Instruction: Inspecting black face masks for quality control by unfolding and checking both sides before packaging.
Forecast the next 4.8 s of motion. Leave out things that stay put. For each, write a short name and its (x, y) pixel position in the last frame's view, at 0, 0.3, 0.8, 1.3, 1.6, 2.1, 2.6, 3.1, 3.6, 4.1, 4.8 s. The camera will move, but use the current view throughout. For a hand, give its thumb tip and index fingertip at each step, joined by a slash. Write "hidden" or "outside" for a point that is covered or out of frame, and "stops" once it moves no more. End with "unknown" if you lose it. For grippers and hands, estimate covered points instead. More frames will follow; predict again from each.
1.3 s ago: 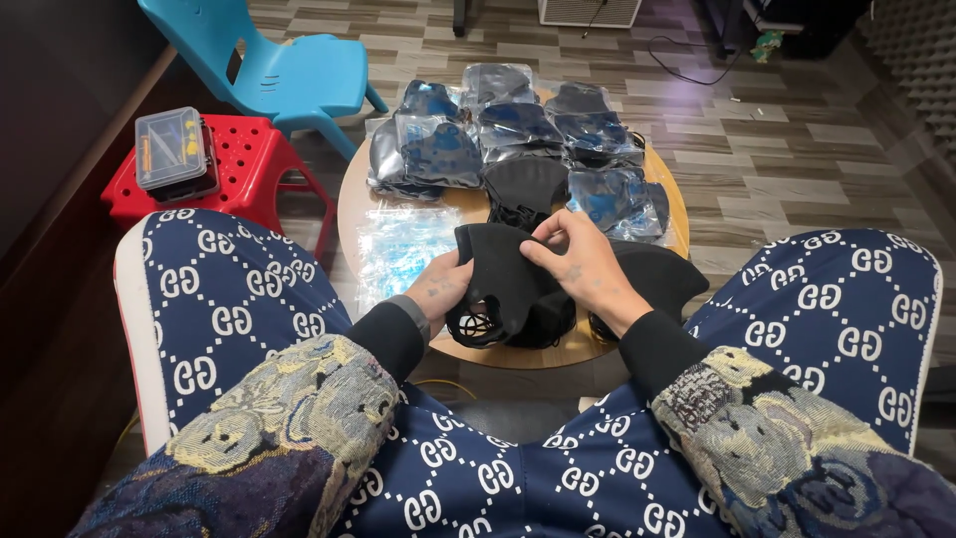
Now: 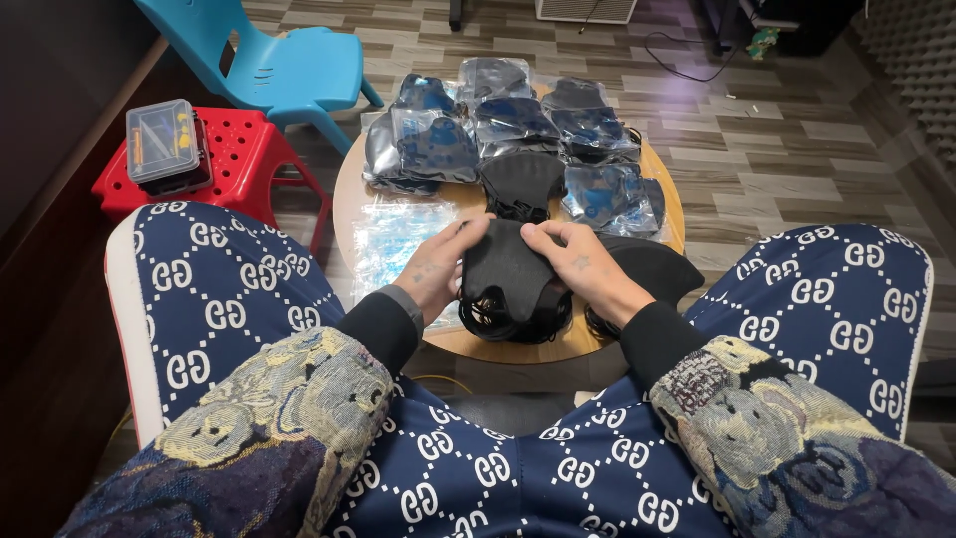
stack of black face masks: (505, 273) (508, 271) (464, 256) (458, 257) (457, 256) (476, 294) (493, 286) (503, 262) (515, 247) (526, 243) (527, 239)
black face mask: hidden hidden (524, 272) (524, 272) (552, 263) (503, 267) (511, 268) (506, 255) (515, 242) (526, 237) (527, 233)
clear plastic bag with blue print: (399, 251) (399, 251) (399, 251) (399, 251) (399, 251) (399, 251) (399, 251) (399, 251) (399, 251) (399, 251) (432, 279)
left hand: (488, 223)/(488, 217) (507, 242)/(491, 242) (458, 231)/(442, 241) (451, 230)/(436, 242) (449, 230)/(434, 241) (491, 249)/(483, 255) (498, 226)/(493, 253) (459, 195)/(483, 196) (480, 237)/(470, 229) (404, 255)/(368, 265) (410, 245)/(399, 240)
right hand: (520, 227)/(520, 248) (517, 224)/(517, 240) (535, 274)/(548, 247) (553, 257)/(560, 244) (575, 221)/(570, 214) (520, 241)/(525, 231) (524, 234)/(530, 225) (527, 221)/(521, 247) (517, 220)/(525, 229) (537, 236)/(545, 237) (534, 230)/(537, 230)

